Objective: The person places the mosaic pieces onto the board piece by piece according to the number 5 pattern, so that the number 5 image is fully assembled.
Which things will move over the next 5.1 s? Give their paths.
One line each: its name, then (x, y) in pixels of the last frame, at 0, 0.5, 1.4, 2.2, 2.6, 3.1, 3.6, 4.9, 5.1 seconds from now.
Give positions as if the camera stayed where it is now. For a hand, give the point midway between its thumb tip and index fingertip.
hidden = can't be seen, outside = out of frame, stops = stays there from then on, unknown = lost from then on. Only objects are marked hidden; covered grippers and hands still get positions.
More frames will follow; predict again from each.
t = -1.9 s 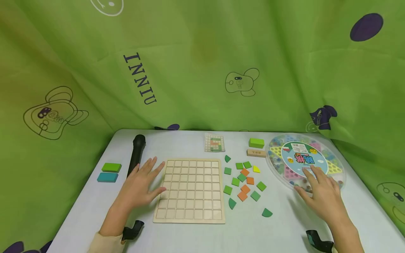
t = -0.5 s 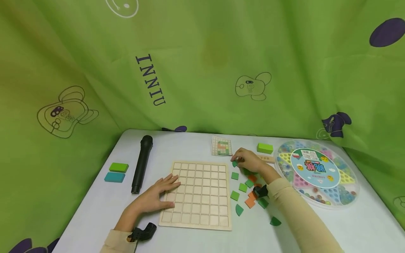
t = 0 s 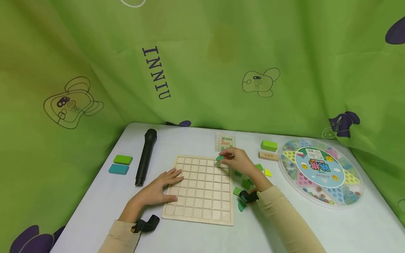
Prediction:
dark green quarter-circle tile: (220, 159) (195, 166) stops
orange square tile: (261, 184) (261, 184) (261, 184) (261, 184) (261, 184) (261, 184) (263, 181) (195, 175) (194, 175)
right hand: (220, 159) (195, 167) (193, 170) (202, 167) (239, 173) (263, 184) (264, 182) (193, 175) (193, 176)

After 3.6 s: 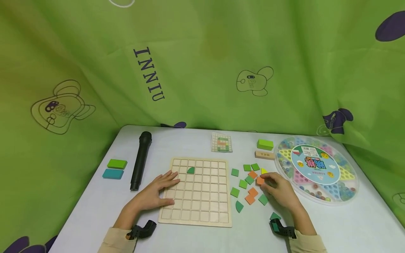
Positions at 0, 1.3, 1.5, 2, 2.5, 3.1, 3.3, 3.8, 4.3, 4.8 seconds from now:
orange square tile: (260, 181) (191, 176) stops
orange square tile: (253, 175) (253, 175) (253, 175) (253, 175) (253, 175) (253, 175) (253, 175) (254, 177) (250, 175) (214, 174)
right hand: (261, 182) (189, 177) (189, 178) (189, 179) (193, 176) (240, 173) (251, 174) (256, 177) (250, 176) (213, 177)

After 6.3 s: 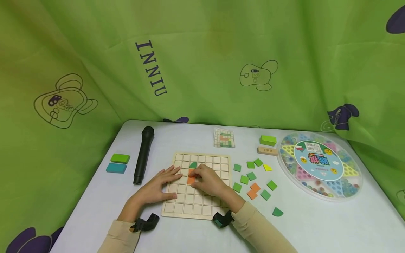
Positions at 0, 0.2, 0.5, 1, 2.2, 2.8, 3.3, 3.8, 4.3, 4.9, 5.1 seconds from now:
orange square tile: (255, 188) (255, 188) (255, 188) hidden (241, 181) (201, 177) (199, 181) stops
right hand: (189, 182) (190, 182) (203, 178) (248, 182) (239, 183) (200, 178) (197, 183) (209, 178) (248, 190) (250, 195) (246, 191)

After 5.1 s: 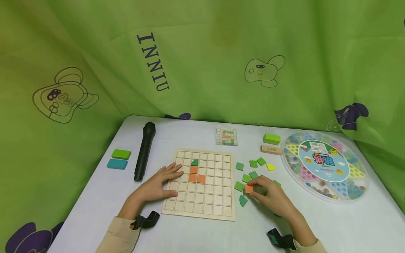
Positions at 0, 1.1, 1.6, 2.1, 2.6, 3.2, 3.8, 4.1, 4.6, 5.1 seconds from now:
orange square tile: (249, 189) (209, 179) stops
dark green square tile: (239, 166) (239, 166) (239, 166) (240, 166) (240, 166) (213, 160) (203, 163) stops
right hand: (248, 191) (208, 182) (216, 175) (240, 166) (241, 166) (214, 160) (203, 164) (203, 164) (230, 164) (256, 175)

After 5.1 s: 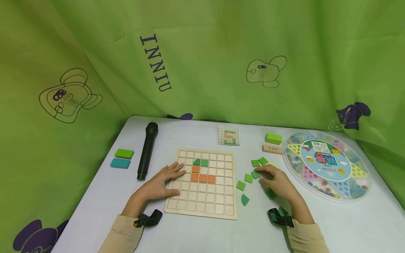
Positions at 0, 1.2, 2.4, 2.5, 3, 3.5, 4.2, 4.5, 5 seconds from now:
dark green square tile: (256, 174) (226, 164) (212, 163) stops
light green square tile: (256, 163) (256, 163) (256, 163) (256, 163) (256, 163) (255, 162) (233, 162) (222, 163) (220, 165)
right hand: (258, 175) (225, 164) (215, 162) (220, 160) (255, 160) (256, 163) (233, 162) (222, 164) (221, 164)

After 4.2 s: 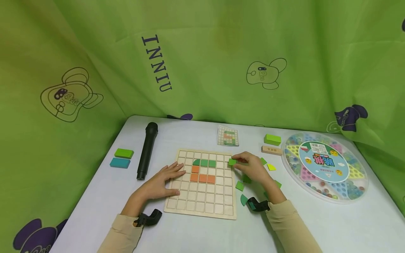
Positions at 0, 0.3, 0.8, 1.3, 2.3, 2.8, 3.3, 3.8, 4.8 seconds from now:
light green square tile: (232, 162) (222, 163) stops
yellow quarter-circle tile: (271, 167) (271, 167) (271, 167) (271, 167) (269, 168) (241, 172) (219, 179) stops
right hand: (232, 163) (221, 164) (220, 164) (257, 163) (270, 167) (241, 170) (219, 178) (217, 179) (248, 180)

